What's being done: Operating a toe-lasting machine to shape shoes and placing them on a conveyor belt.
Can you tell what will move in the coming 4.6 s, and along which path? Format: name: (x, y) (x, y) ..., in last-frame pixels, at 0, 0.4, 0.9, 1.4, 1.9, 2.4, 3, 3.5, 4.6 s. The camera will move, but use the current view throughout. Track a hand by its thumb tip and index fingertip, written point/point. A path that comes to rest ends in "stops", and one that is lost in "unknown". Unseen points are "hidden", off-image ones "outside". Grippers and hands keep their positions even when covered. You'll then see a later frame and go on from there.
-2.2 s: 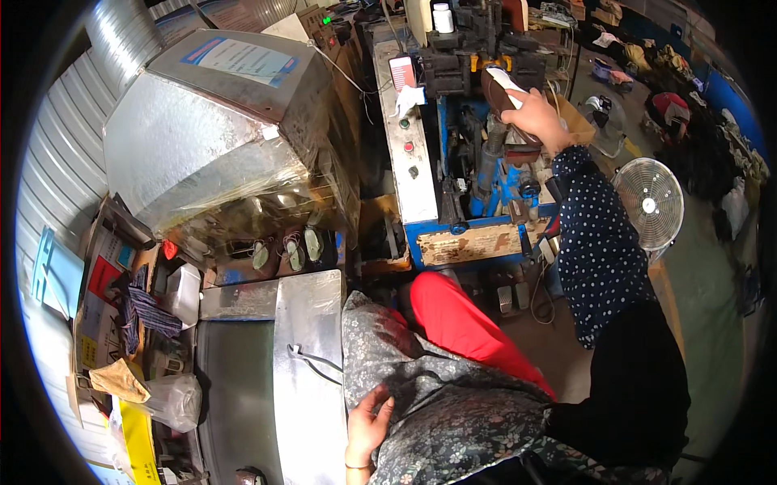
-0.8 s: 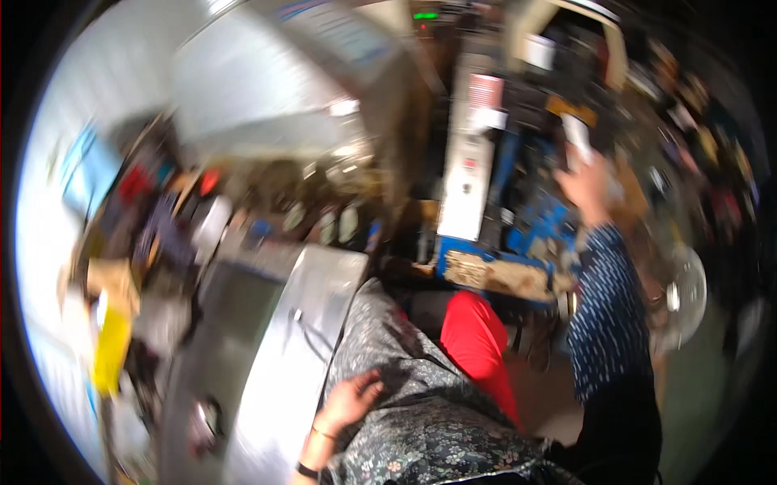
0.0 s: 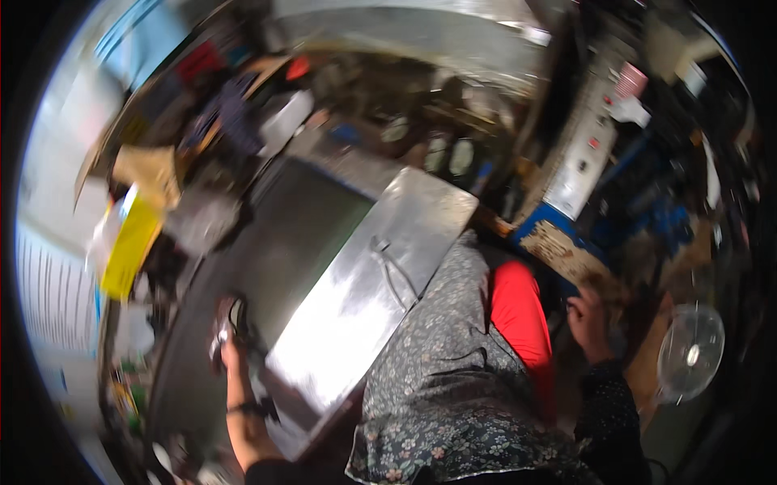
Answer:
brown leather shoe: (708, 170) (708, 170) (708, 170) (708, 170) (708, 170) (708, 170) (708, 170) (708, 170) (642, 224)
brown leather shoe: (226, 330) (243, 302) (469, 328) (495, 346) (475, 351) (471, 344) (466, 343) (453, 338) (348, 318)
left hand: (231, 331)/(233, 332) (247, 321)/(248, 320) (416, 328)/(431, 316) (443, 263)/(465, 255) (465, 272)/(476, 271) (463, 298)/(455, 278) (437, 285)/(449, 276) (444, 343)/(425, 326) (468, 327)/(466, 298)
right hand: (578, 309)/(577, 299) (556, 326)/(554, 320) (482, 295)/(491, 252) (494, 304)/(500, 282) (470, 296)/(472, 277) (487, 304)/(474, 307) (464, 330)/(473, 306) (453, 329)/(473, 300) (616, 283)/(660, 246)

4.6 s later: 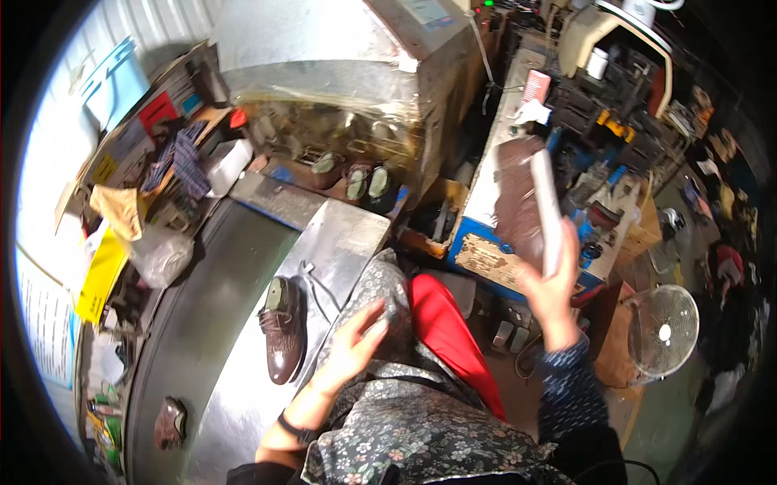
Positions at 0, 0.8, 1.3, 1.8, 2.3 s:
brown leather shoe: (529, 206) (338, 314) (286, 162) stops
brown leather shoe: (282, 330) (282, 330) (282, 330) (281, 319) (492, 207)
left hand: (377, 326)/(375, 302) (250, 362)/(234, 352) (256, 362)/(239, 353) (285, 310)/(267, 300) (372, 351)/(369, 319)
right hand: (520, 269)/(561, 224) (360, 300)/(344, 282) (262, 251)/(259, 235) (375, 349)/(369, 343) (512, 261)/(522, 209)

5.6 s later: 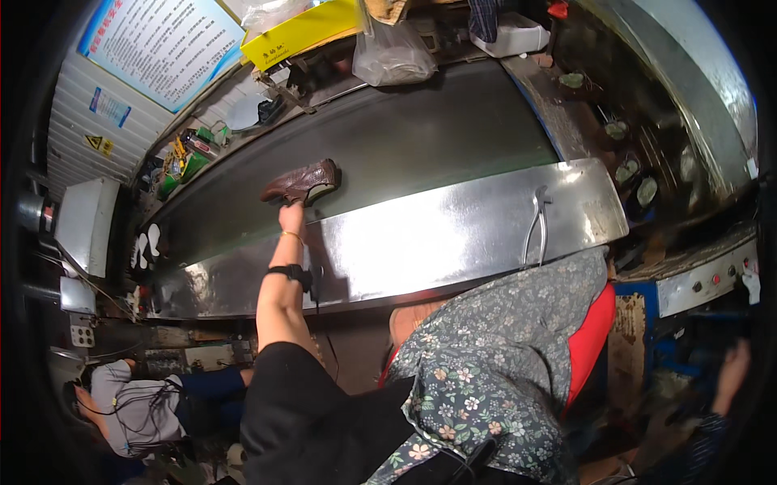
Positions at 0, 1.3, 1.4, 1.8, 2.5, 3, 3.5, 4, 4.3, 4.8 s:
brown leather shoe: hidden hidden hidden hidden hidden hidden hidden hidden (646, 316) (525, 324)
brown leather shoe: (303, 183) (573, 357) (577, 356) (579, 339) (573, 341) (559, 318) (515, 271) (480, 233) (474, 235) (474, 235)
left hand: (299, 201)/(294, 204) (577, 304)/(586, 266) (567, 304)/(583, 265) (582, 289)/(589, 270) (583, 284)/(589, 275) (560, 293)/(547, 274) (494, 260)/(500, 265) (460, 296)/(476, 277) (574, 279)/(585, 273) (462, 231)/(461, 207)
right hand: (734, 354)/(741, 341) (573, 281)/(574, 278) (576, 288)/(583, 278) (587, 316)/(589, 303) (565, 328)/(567, 313) (551, 311)/(571, 306) (633, 332)/(636, 319) unknown

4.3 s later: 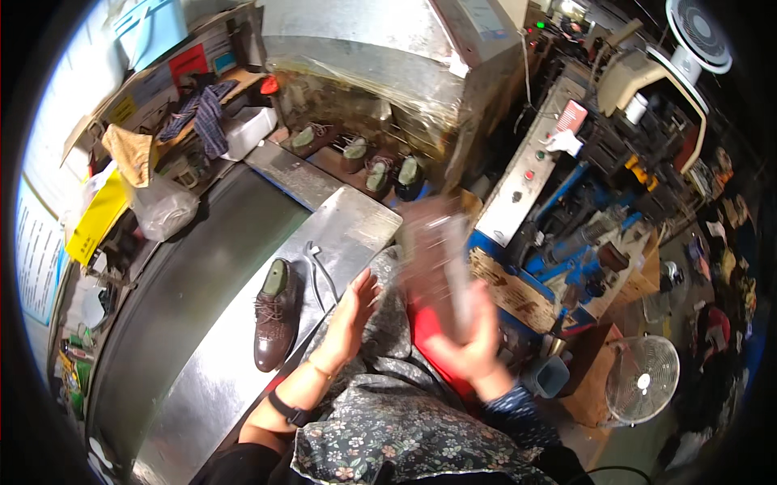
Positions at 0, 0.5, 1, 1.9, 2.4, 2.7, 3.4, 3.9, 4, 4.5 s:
brown leather shoe: (437, 267) (358, 351) (317, 156) stops
brown leather shoe: (276, 315) (276, 315) (276, 315) (520, 226) (634, 211) (626, 214) (636, 194) (645, 191) hidden hidden
left hand: (347, 294)/(364, 280) (263, 318)/(252, 301) (253, 319)/(235, 306) (363, 330)/(366, 310) (359, 340)/(360, 335) (358, 338)/(359, 332) (370, 339)/(372, 328) (179, 364)/(170, 364) (168, 372)/(154, 364) (147, 362)/(144, 361)
right hand: (439, 339)/(483, 283) (399, 337)/(372, 326) (277, 213)/(277, 199) (516, 280)/(534, 232) (625, 228)/(639, 206) (606, 228)/(628, 205) (621, 207)/(631, 189) (613, 192)/(616, 178) (558, 247)/(560, 243) (526, 354)/(527, 345)

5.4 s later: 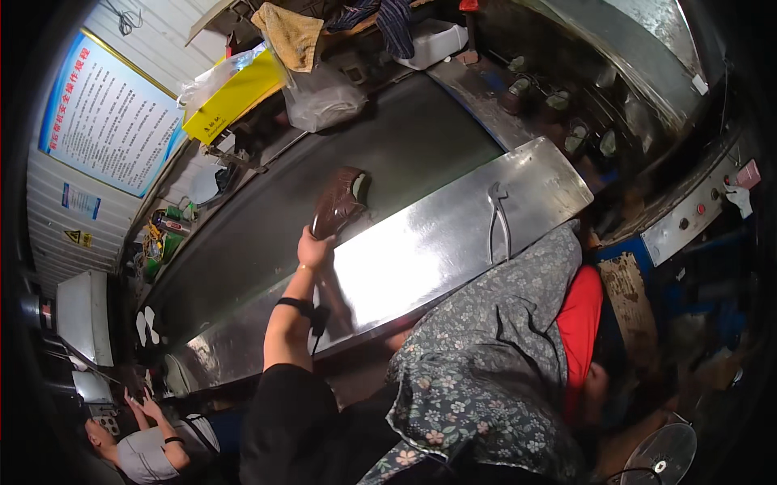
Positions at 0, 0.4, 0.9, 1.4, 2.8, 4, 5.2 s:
brown leather shoe: (340, 202) (477, 222) (567, 349) (560, 327) (529, 307) (461, 241) (463, 228)
left hand: (333, 236)/(317, 226) (427, 256)/(458, 256) (566, 263)/(571, 276) (563, 282)/(566, 257) (534, 279)/(518, 264) (532, 316)/(537, 297) (448, 257)/(431, 230)
right hand: (590, 367)/(590, 363) (593, 259)/(609, 222) (555, 312)/(567, 307) (552, 315)/(557, 302) (540, 294)/(559, 279) unknown

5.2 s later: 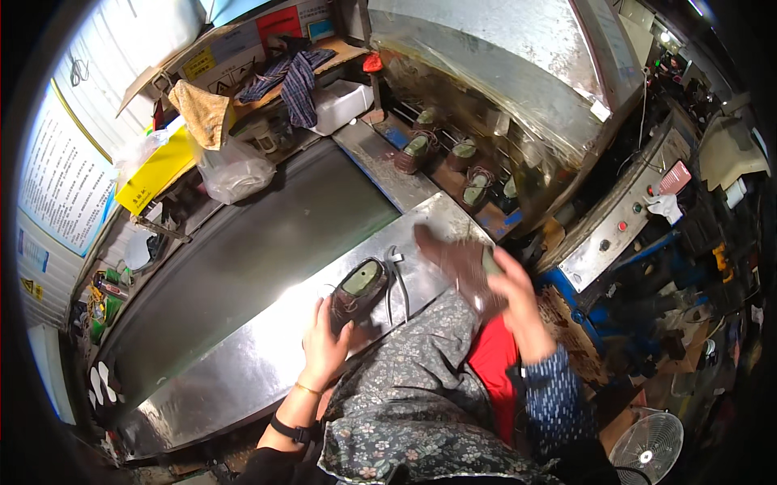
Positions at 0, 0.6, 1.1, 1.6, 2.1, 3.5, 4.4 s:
brown leather shoe: (461, 267) (441, 168) stops
brown leather shoe: (356, 297) (433, 289) (722, 301) (715, 315) (715, 317) (720, 314) (724, 279)
left hand: (349, 324)/(330, 300) (423, 308)/(418, 284) (416, 360)/(420, 354) (419, 358)/(422, 352) (416, 354)/(421, 349) (425, 367)/(427, 361) (427, 371)/(426, 366)
right hand: (491, 281)/(490, 252) (445, 331)/(461, 284) (694, 319)/(718, 297) (680, 322)/(703, 301) (679, 319)/(702, 299) (522, 399)/(557, 372) (713, 288)/(732, 271)

